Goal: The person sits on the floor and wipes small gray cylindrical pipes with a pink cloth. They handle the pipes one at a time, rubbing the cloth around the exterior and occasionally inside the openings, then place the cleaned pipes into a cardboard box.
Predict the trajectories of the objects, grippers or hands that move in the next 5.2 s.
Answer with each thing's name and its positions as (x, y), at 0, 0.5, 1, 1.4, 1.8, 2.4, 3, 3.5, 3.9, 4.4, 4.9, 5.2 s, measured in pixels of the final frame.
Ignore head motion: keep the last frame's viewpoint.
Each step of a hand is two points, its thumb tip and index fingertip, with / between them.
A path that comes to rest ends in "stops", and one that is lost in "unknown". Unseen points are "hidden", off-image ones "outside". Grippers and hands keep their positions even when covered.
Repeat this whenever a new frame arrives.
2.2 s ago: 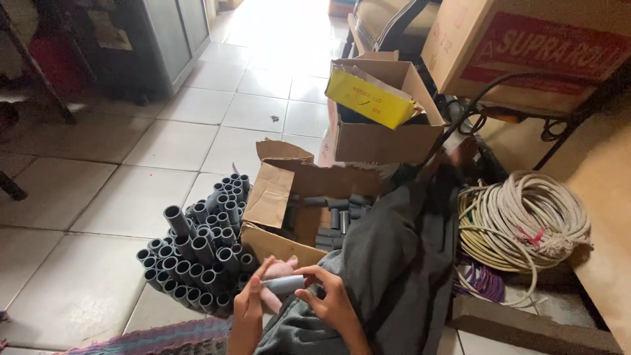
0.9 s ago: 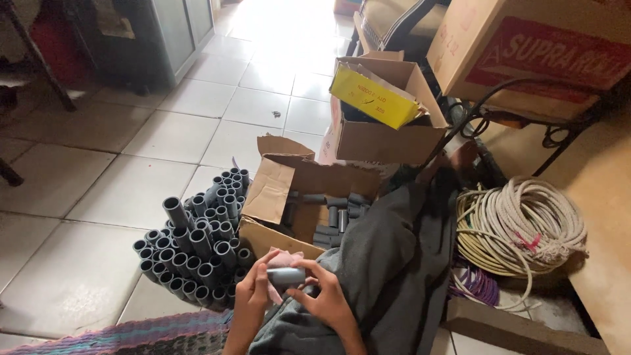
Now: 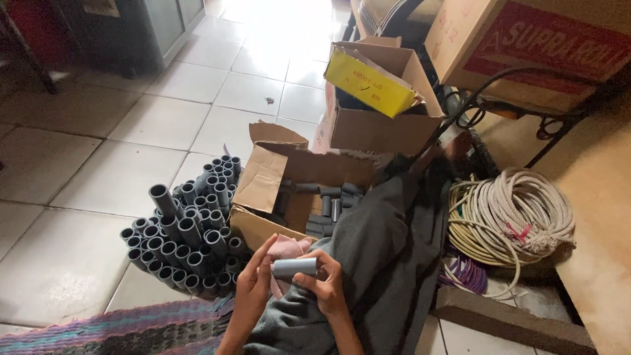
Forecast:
pink cloth: (286, 250) (257, 252) (288, 253) (274, 292) (273, 262) (267, 256) (270, 253) (278, 267) (277, 267) (280, 269) (270, 264) (267, 264)
short gray pipe: (295, 267) (297, 263) (291, 270) (288, 285) (289, 275) (276, 278) (280, 270) (284, 278) (288, 268) (296, 272) (287, 266) (284, 265)
left hand: (267, 257)/(277, 237) (238, 252)/(246, 230) (279, 268)/(279, 234) (268, 278)/(272, 246) (270, 268)/(261, 235) (258, 267)/(260, 237) (259, 258)/(257, 226) (264, 276)/(271, 235) (266, 276)/(263, 234) (274, 269)/(267, 232) (265, 263)/(261, 230) (261, 258)/(259, 231)
right hand: (297, 274)/(302, 266) (287, 272)/(294, 253) (285, 275)/(283, 259) (279, 295)/(286, 278) (283, 286)/(287, 263) (276, 291)/(279, 269) (283, 280)/(287, 260) (296, 266)/(304, 287) (298, 268)/(295, 265) (296, 264)/(302, 281) (292, 266)/(290, 260) (289, 267)/(293, 254)

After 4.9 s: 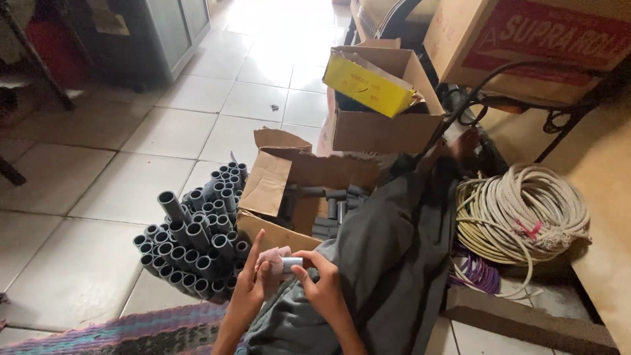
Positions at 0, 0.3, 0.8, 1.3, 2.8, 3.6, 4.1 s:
pink cloth: (272, 263) (270, 263) (271, 258) (278, 257) (282, 268) (289, 253) (298, 269)
short gray pipe: (289, 264) (287, 264) (289, 264) (290, 265) (289, 271) (293, 265) (302, 274)
left hand: (267, 262)/(263, 231) (263, 257)/(262, 231) (264, 256)/(266, 231) (267, 257)/(277, 237) (270, 264)/(286, 253) (281, 254)/(291, 240) (295, 261)/(304, 247)
right hand: (294, 264)/(293, 259) (291, 266)/(296, 253) (296, 259)/(294, 257) (295, 262)/(295, 258) (296, 266)/(313, 282) (306, 265)/(303, 266) (312, 259)/(313, 287)

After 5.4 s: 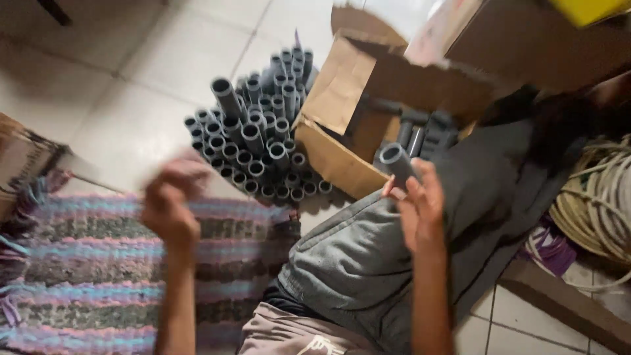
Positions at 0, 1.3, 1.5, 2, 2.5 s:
pink cloth: (184, 176) (178, 175) (179, 181) (181, 183) (222, 210)
short gray pipe: (400, 166) (263, 76) stops
short gray pipe: (414, 116) (414, 116) (417, 114) (426, 109) (438, 100)
left hand: (161, 181)/(193, 176) (164, 167)/(174, 167) (169, 172)/(178, 169) (177, 173)/(179, 164) (216, 207)/(212, 183)
right hand: (408, 178)/(408, 162) (228, 25)/(240, 37) (252, 7)/(256, 13) (383, 107)/(387, 90) (456, 92)/(456, 104)

